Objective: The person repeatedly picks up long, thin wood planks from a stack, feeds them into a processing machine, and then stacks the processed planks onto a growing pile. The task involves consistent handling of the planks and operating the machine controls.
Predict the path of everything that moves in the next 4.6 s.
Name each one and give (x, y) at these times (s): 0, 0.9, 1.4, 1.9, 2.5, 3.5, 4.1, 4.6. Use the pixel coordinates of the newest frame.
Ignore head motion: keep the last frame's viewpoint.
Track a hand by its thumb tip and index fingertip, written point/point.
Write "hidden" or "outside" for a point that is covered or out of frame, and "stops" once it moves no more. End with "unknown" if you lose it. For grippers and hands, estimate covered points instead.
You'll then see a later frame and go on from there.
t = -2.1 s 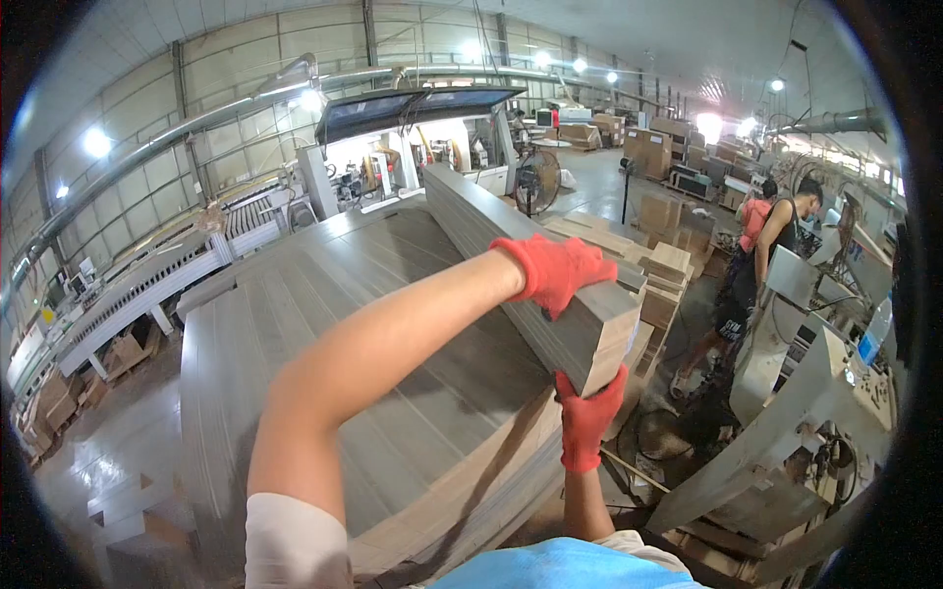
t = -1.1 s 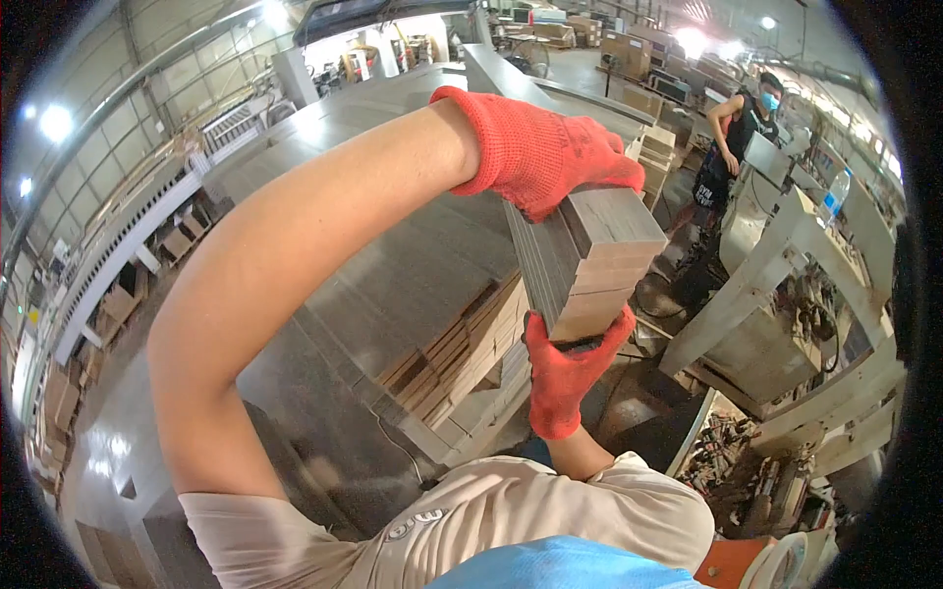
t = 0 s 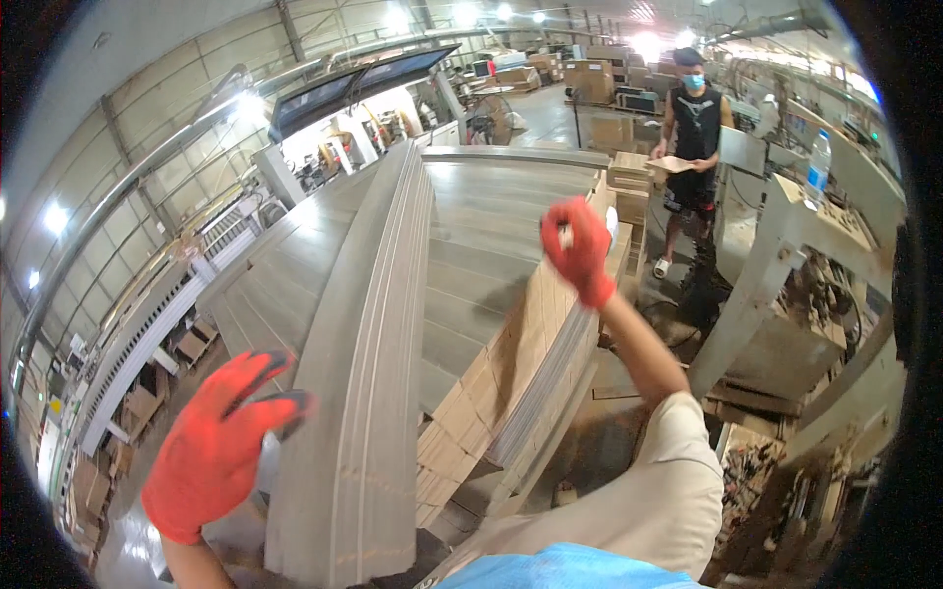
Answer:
long thin grey plank: (516, 155) (504, 153) (517, 205) (551, 322) outside outside outside outside
left hand: (259, 443)/(293, 404) (339, 524)/(314, 403) (365, 472)/(395, 442) (365, 426)/(391, 407) (323, 529)/(280, 442) outside outside outside
right hand: (550, 218)/(555, 216) (582, 169)/(592, 153) (597, 258)/(611, 244) (602, 486)/(660, 442) outside unknown

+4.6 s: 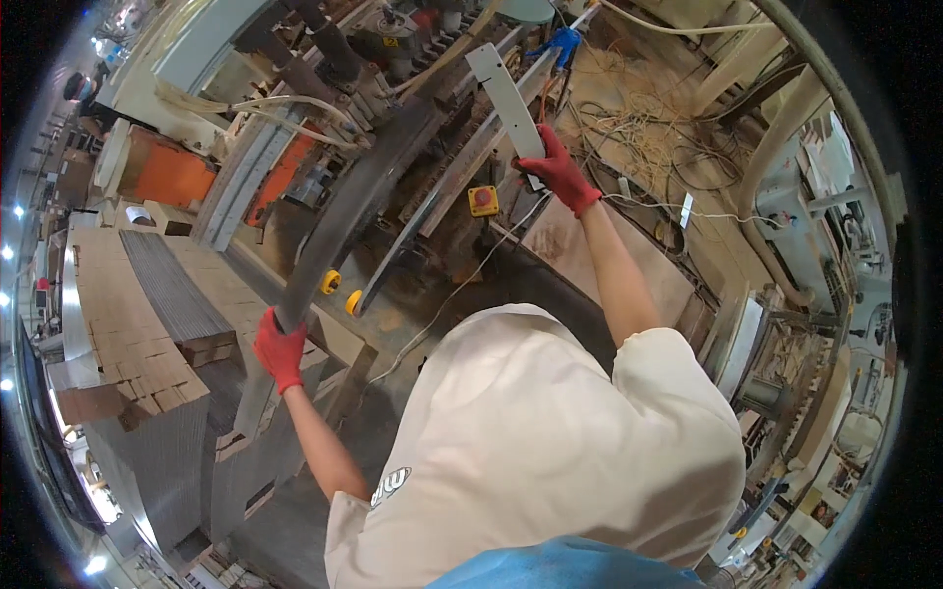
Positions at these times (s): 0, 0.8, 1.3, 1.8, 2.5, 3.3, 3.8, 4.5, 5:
long thin grey plank: (327, 243) (293, 247) (290, 238) (297, 225) (298, 224) (300, 227) (296, 240) (294, 237) (311, 268)
short white board with holes: (508, 103) (457, 112) (457, 110) (457, 110) (456, 110) (454, 109) (455, 112) (456, 110) (495, 88)
left hand: (299, 322)/(276, 308) (280, 290)/(261, 281) (281, 286)/(262, 278) (279, 289)/(262, 277) (278, 284)/(260, 277) (280, 289)/(262, 281) (282, 290)/(264, 280) (279, 292)/(261, 273) (301, 317)/(279, 297)
right hand: (520, 158)/(520, 130) (500, 137)/(474, 112) (497, 138)/(477, 109) (500, 144)/(475, 111) (489, 118)/(493, 141) (494, 143)/(490, 123) (497, 142)/(494, 126) (493, 144)/(493, 126) (510, 105)/(511, 90)

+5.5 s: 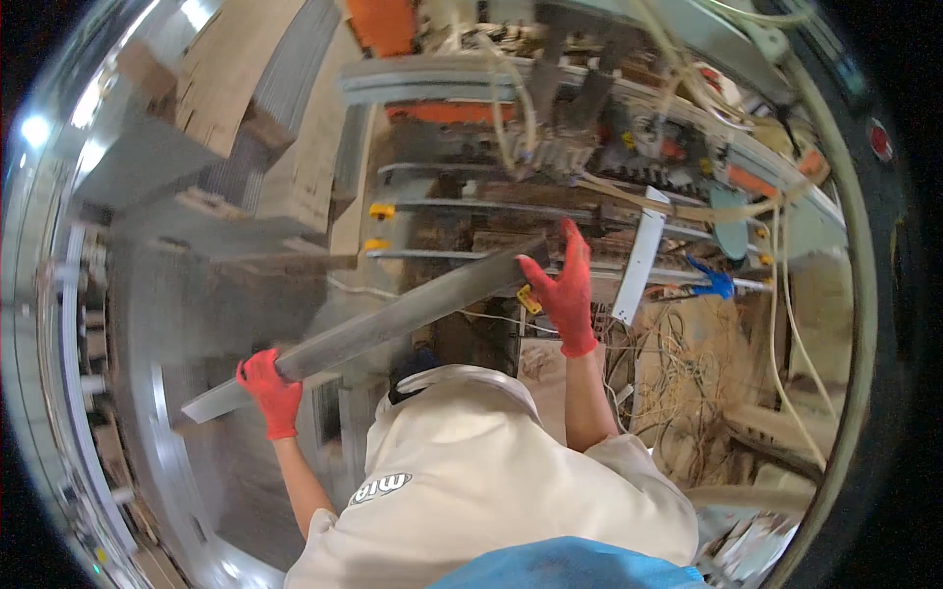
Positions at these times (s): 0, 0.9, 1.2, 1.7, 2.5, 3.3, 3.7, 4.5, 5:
long thin grey plank: (376, 327) (242, 428) (247, 493) (289, 546) (201, 464) (282, 484) (325, 487) (294, 557) (291, 545)
left hand: (292, 369)/(275, 352) (234, 495)/(224, 491) (278, 498)/(281, 506) (336, 550)/(335, 561) (265, 487)/(251, 486) (270, 537)/(255, 543) (325, 565)/(305, 566) (333, 571)/(338, 581) (344, 570)/outside
right hand: (524, 258)/(564, 222) (383, 337)/(374, 343) (323, 489)/(301, 488) (348, 456)/(339, 452) (298, 505)/(267, 491) (392, 421)/(367, 421) (307, 345)/(297, 343) (337, 379)/(328, 373) (362, 365)/(364, 364)

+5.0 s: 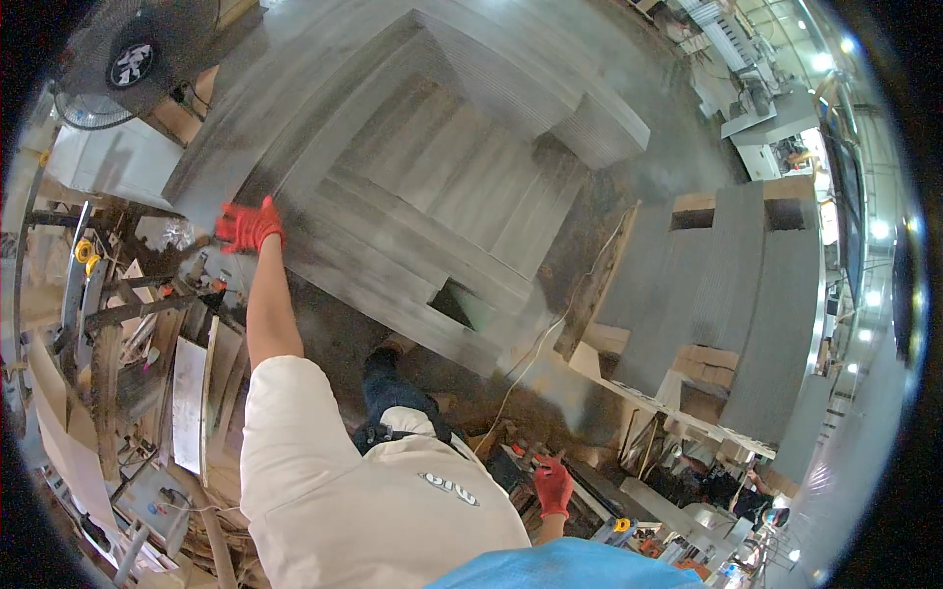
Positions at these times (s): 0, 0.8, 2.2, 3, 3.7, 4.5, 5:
long thin grey plank: hidden hidden (816, 433) (776, 515) (670, 538) (630, 506) (635, 502)
left hand: (265, 201)/(223, 209) (371, 288)/(370, 272) (812, 443)/(822, 418) (787, 517)/(779, 522) (647, 479)/(661, 476) (649, 477)/(659, 481) (654, 476)/(663, 480)
right hand: (554, 465)/(551, 460) (502, 464)/(507, 460) (590, 534)/(583, 535) (589, 538)/(583, 539) outside outside outside

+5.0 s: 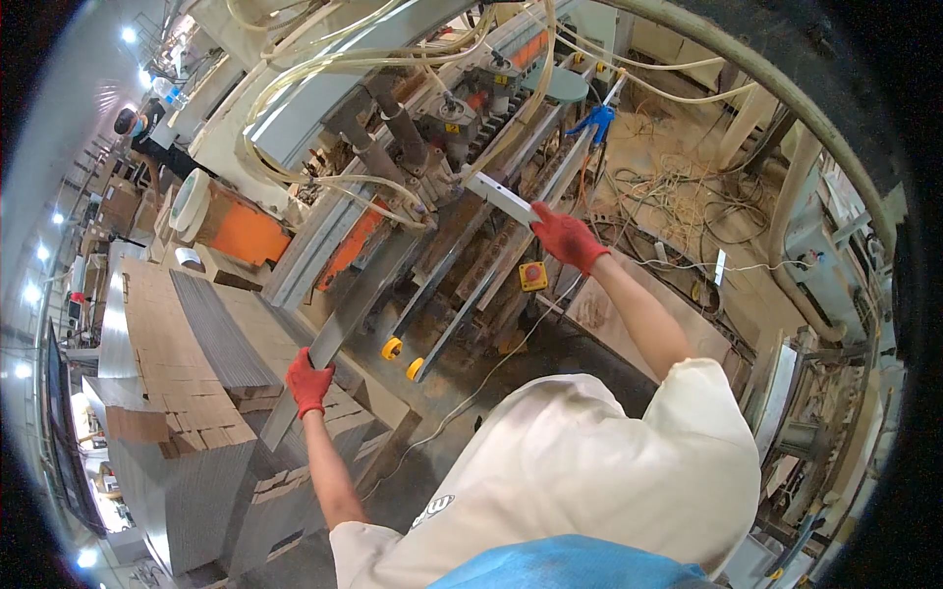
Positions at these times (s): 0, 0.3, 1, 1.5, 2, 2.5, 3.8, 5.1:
long thin grey plank: (348, 314) (353, 317) (348, 310) (346, 318) (354, 323) (350, 343) (353, 309) (475, 420)
short white board with holes: (504, 199) (502, 190) (500, 187) (497, 187) (504, 188) (504, 187) (497, 189) (542, 181)
left hand: (329, 364)/(313, 353) (333, 365)/(316, 355) (329, 365)/(312, 359) (328, 366)/(309, 358) (334, 363)/(314, 351) (297, 427)/(274, 417) (329, 373)/(308, 355) (466, 504)/(450, 503)
right hand: (536, 227)/(534, 208) (534, 213)/(534, 199) (524, 207)/(533, 223) (526, 213)/(529, 213) (538, 213)/(543, 196) (538, 209)/(549, 205) (526, 205)/(531, 208) (490, 327)/(493, 301)

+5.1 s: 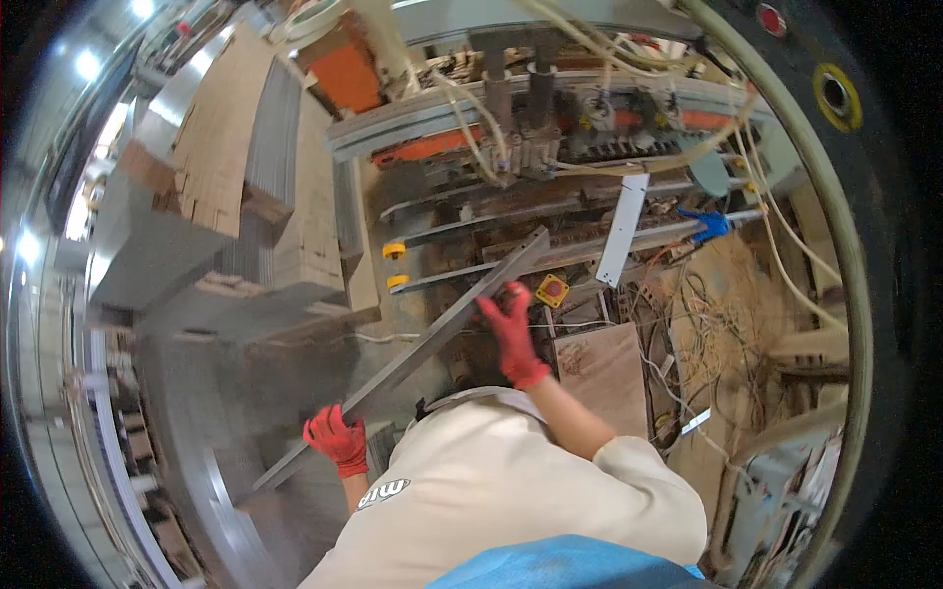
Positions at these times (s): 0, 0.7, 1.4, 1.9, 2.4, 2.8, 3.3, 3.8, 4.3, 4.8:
long thin grey plank: (413, 356) (397, 470) outside outside stops
left hand: (348, 415)/(336, 403) (453, 545)/(431, 560) outside outside (456, 562)/(464, 564) (478, 529)/(476, 531) (520, 568)/(530, 567) outside outside outside
right hand: (482, 300)/(503, 282) (351, 361)/(348, 352) (479, 416)/(481, 416) (499, 401)/(502, 399) (481, 415)/(489, 412) (436, 406)/(445, 406) (415, 404)/(425, 405) (439, 572)/(448, 570) outside outside

